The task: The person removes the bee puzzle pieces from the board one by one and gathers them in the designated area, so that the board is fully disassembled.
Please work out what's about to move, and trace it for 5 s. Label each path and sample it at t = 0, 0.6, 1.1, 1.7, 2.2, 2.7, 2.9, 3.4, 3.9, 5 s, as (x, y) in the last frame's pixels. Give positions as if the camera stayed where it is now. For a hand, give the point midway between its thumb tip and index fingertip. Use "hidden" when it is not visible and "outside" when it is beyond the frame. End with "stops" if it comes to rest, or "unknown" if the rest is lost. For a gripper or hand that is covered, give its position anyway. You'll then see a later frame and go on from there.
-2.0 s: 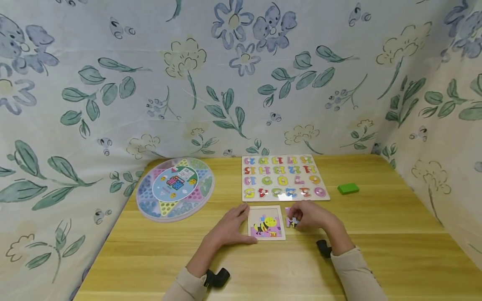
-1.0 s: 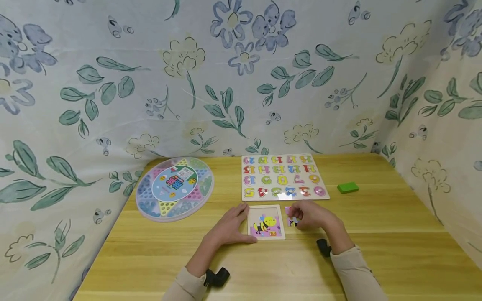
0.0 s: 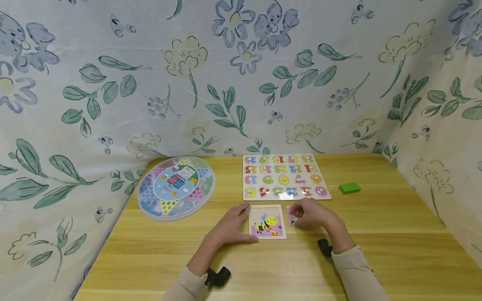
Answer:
puzzle piece with bee body and blue wing: (267, 222) (267, 222) (267, 222) (267, 222) (267, 221) (269, 219) (270, 219) (273, 220) (279, 219) (290, 221)
right hand: (298, 222) (289, 222) (274, 224) (271, 225) (272, 223) (274, 222) (275, 222) (279, 222) (286, 222) (296, 223)

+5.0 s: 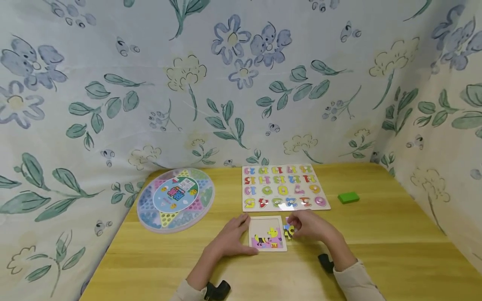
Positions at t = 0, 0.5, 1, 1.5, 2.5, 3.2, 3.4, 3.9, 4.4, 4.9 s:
puzzle piece with bee body and blue wing: (288, 230) (292, 229) (298, 228) (304, 230) (304, 230) (304, 229) (304, 230) (303, 230) (302, 230) hidden
right hand: (295, 232) (299, 231) (307, 232) (311, 234) (312, 233) (312, 232) (312, 233) (311, 233) (308, 232) (292, 233)

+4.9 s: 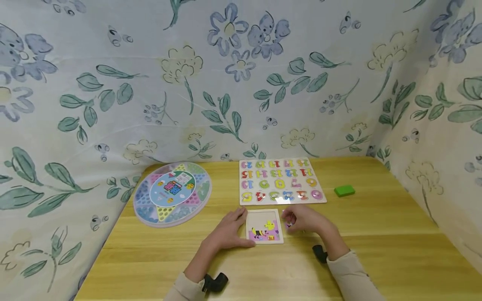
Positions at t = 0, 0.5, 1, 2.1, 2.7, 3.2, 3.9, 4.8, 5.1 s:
puzzle piece with yellow bee face: (272, 226) (272, 226) (272, 226) (271, 226) (271, 225) (272, 224) (276, 223) (294, 222) (301, 221)
right hand: (289, 227) (277, 228) (277, 228) (277, 228) (277, 228) (277, 227) (282, 226) (301, 225) (309, 224)

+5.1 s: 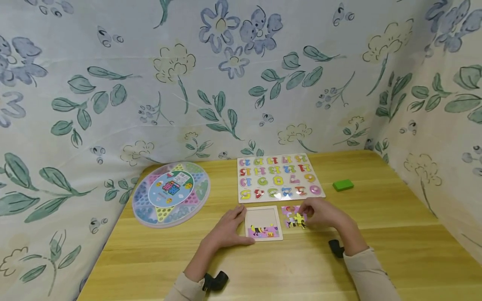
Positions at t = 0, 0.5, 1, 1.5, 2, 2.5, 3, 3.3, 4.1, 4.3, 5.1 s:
puzzle piece with yellow bee face: (300, 217) (308, 218) (310, 219) (309, 219) (309, 219) (310, 220) (309, 220) (309, 220) hidden hidden (310, 220)
right hand: (307, 220) (315, 222) (319, 223) (319, 223) (319, 223) (321, 223) (319, 222) (317, 222) (292, 222) (282, 226) (259, 233)

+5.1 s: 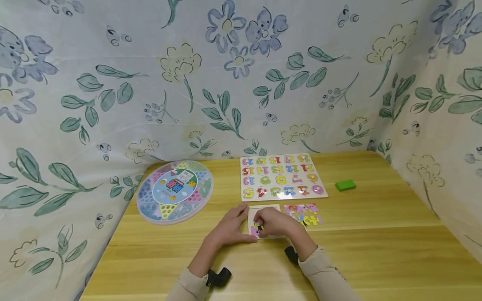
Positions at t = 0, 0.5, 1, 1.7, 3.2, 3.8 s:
pink corner puzzle piece with bee tail: (257, 230) (257, 229) (257, 229) (260, 227) (282, 228) (295, 232)
right hand: (262, 231) (262, 233) (261, 232) (265, 229) (289, 230) (300, 234)

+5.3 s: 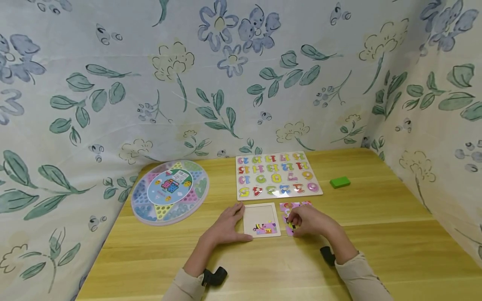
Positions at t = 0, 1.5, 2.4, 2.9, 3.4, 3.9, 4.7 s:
right hand: (295, 230) (265, 231) (267, 232) (267, 232) (267, 231) (267, 231) (272, 230)

